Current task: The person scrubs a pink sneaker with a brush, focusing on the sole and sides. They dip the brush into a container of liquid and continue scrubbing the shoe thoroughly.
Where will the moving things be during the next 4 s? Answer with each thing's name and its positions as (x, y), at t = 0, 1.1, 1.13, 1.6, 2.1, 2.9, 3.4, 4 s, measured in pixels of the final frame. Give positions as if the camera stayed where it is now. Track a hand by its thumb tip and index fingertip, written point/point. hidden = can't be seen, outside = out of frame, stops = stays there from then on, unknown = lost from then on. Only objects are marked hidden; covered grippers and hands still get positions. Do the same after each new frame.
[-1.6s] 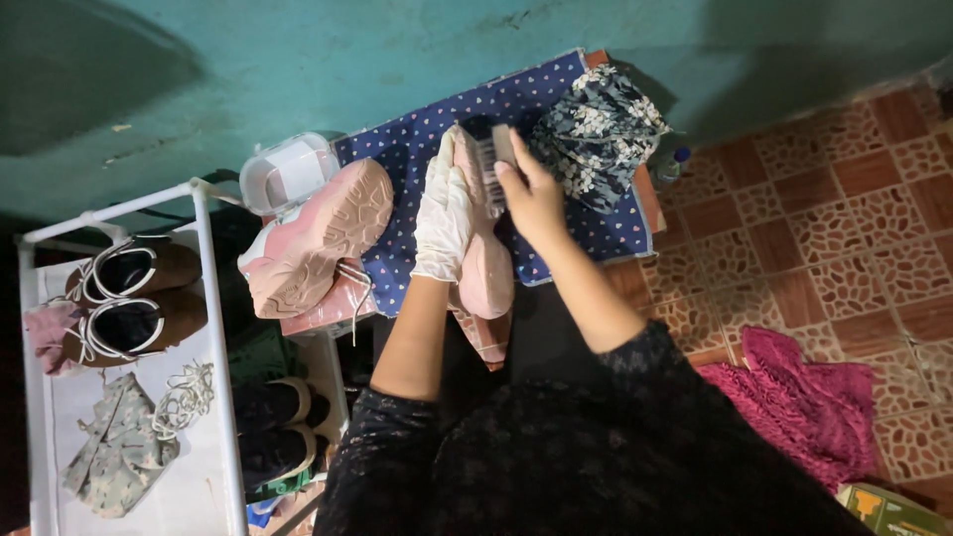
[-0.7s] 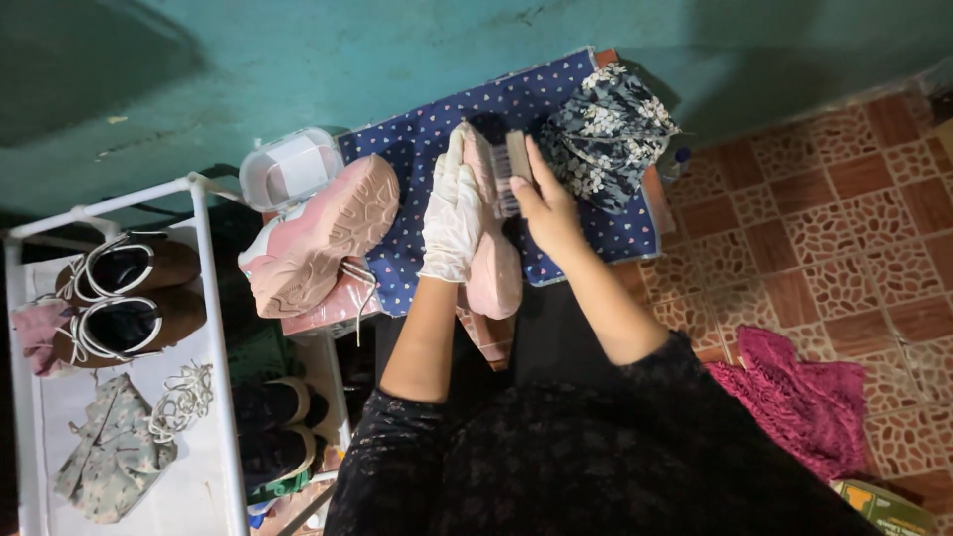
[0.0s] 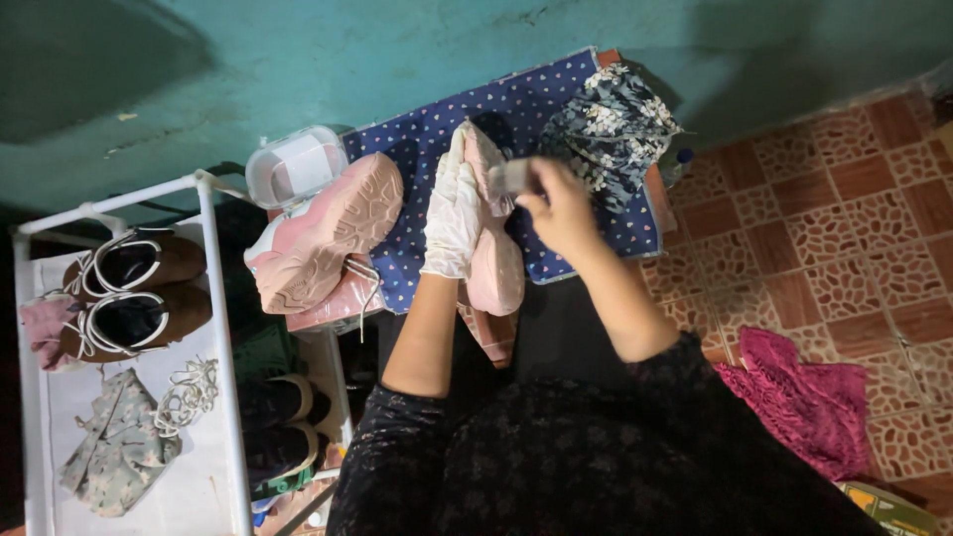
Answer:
pink sneaker: (491, 228) (489, 229) (486, 227) (489, 227) (490, 227) (466, 227) stops
scrubbing brush: (512, 177) (515, 165) (513, 159) (499, 145) (495, 103) (516, 115) (530, 131) (606, 105)
dark floral cloth: (614, 132) (614, 132) (614, 132) (614, 132) (614, 132) (614, 132) (614, 132) (579, 150)
left hand: (465, 164)/(459, 126) (474, 159)/(465, 119) (473, 159)/(465, 119) (463, 160)/(457, 124) (463, 170)/(456, 136) (466, 182)/(407, 144) stops
right hand: (513, 195)/(526, 159) (525, 183)/(531, 148) (521, 178)/(530, 141) (506, 162)/(512, 124) (511, 124)/(511, 81) (524, 100)/(526, 90) (534, 116)/(534, 113) (613, 115)/(604, 108)

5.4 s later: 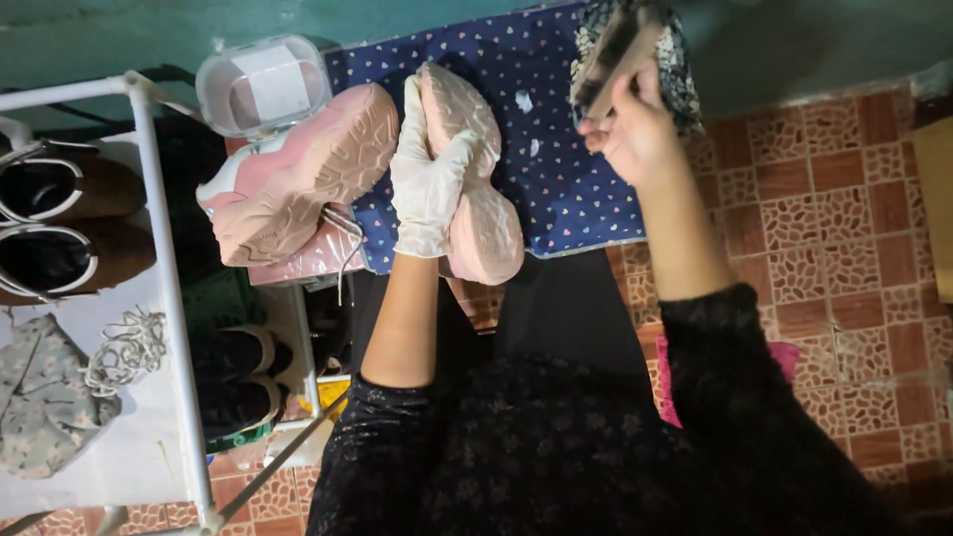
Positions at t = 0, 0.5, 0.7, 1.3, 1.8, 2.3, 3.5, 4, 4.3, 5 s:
scrubbing brush: (618, 63) (634, 139) (606, 143) (588, 108) (553, 80) (552, 88) (570, 122) (569, 133) (563, 159) (569, 124)
right hand: (617, 74)/(616, 46) (669, 132)/(656, 124) (630, 129)/(637, 124) (592, 118)/(616, 106) (558, 107)/(566, 67) (565, 114)/(569, 80) (584, 144)/(589, 109) (579, 155)/(585, 119) (573, 178)/(578, 144) (595, 127)/(601, 123)

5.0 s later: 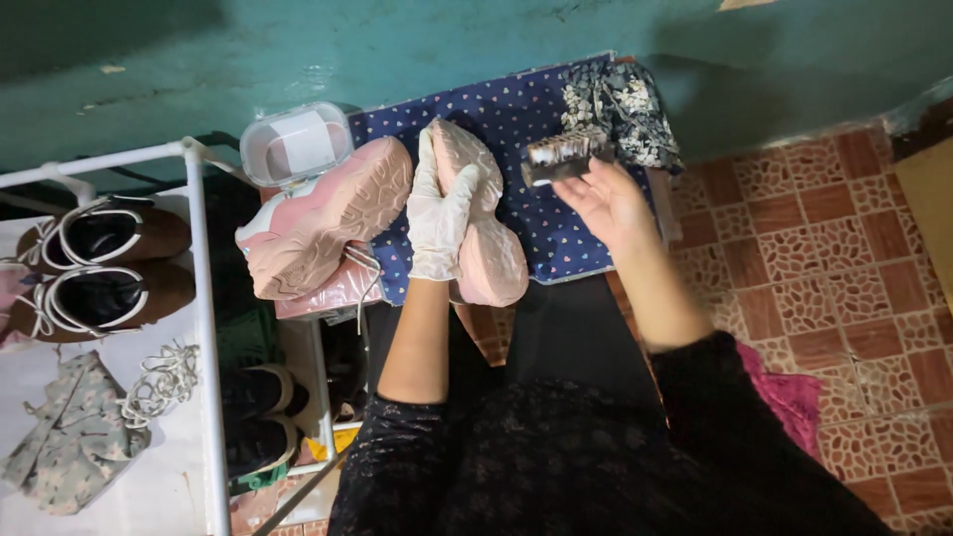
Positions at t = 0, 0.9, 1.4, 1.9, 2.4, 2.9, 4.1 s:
scrubbing brush: (566, 156) (547, 220) (511, 246) (512, 315) (535, 168) (541, 158) (485, 186)
left hand: (477, 168)/(424, 129) (467, 163)/(422, 128) (467, 162)/(422, 128) (461, 162)/(420, 127) (465, 165)/(421, 126) (466, 165)/(422, 127) (458, 161)/(421, 129)
right hand: (589, 157)/(595, 154) (554, 246)/(580, 225) (507, 271)/(544, 259) (507, 344)/(530, 308) (529, 165)/(551, 137) (544, 148)/(556, 121) (491, 203)/(480, 171)

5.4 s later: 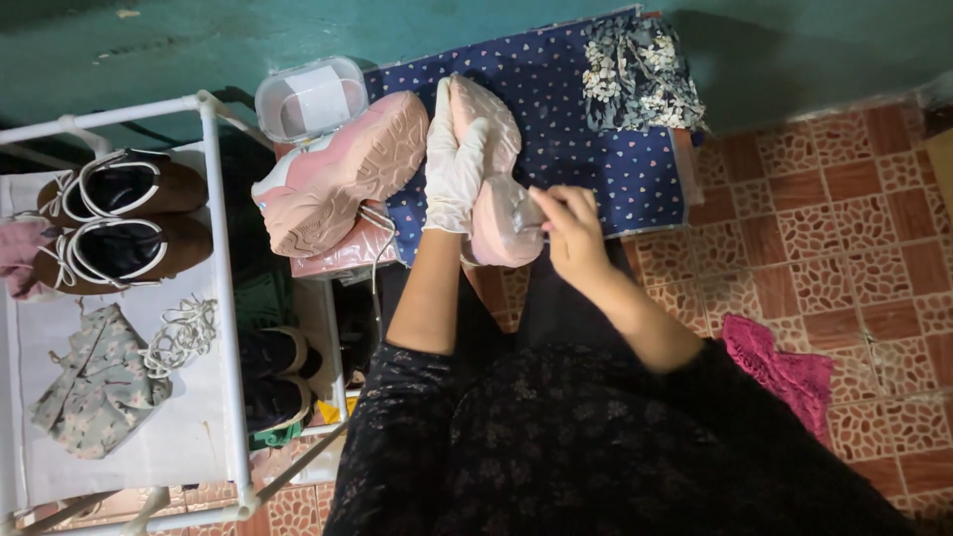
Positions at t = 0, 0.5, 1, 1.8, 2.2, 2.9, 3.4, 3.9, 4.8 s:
scrubbing brush: (529, 213) (539, 230) (549, 130) (482, 86) (482, 81) (466, 62) (472, 66) (487, 68) (474, 96)
right hand: (554, 211)/(534, 189) (565, 228)/(543, 210) (567, 134)/(572, 87) (482, 100)/(485, 54) (486, 73)/(488, 41) (466, 60)/(459, 37) (468, 56)/(466, 39) (490, 71)/(488, 52) (483, 105)/(479, 79)

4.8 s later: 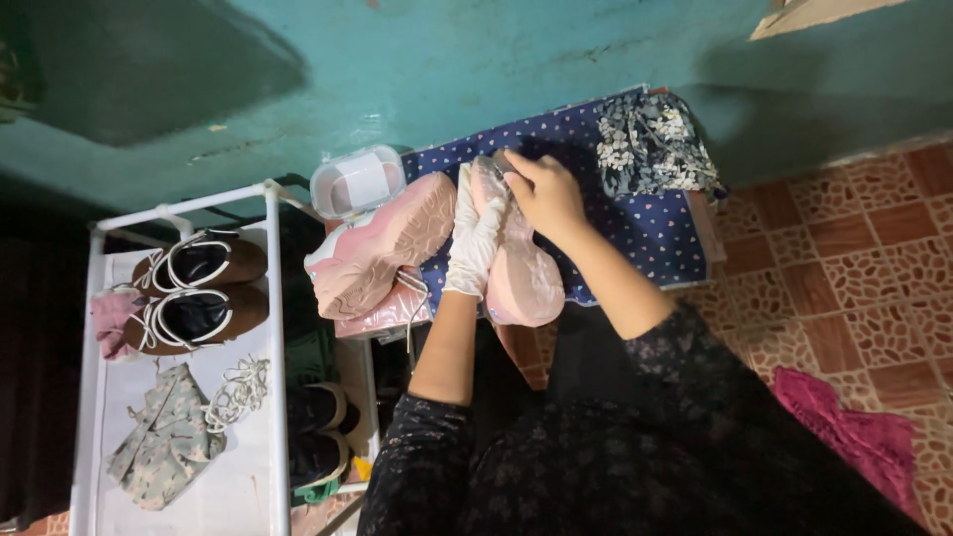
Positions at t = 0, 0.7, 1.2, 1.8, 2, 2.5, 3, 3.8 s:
scrubbing brush: (500, 170) (541, 166) (518, 178) (507, 150) (496, 144) (501, 142) (506, 150) (509, 154)
left hand: (509, 192)/(472, 159) (507, 195)/(470, 161) (502, 190)/(468, 157) (525, 210)/(470, 157) stops
right hand: (508, 177)/(505, 155) (544, 172)/(549, 156) (525, 183)/(525, 165) (511, 146)/(509, 128) (493, 143)/(491, 127) (500, 139)/(493, 124) (506, 156)/(502, 138) (511, 159)/(510, 143)

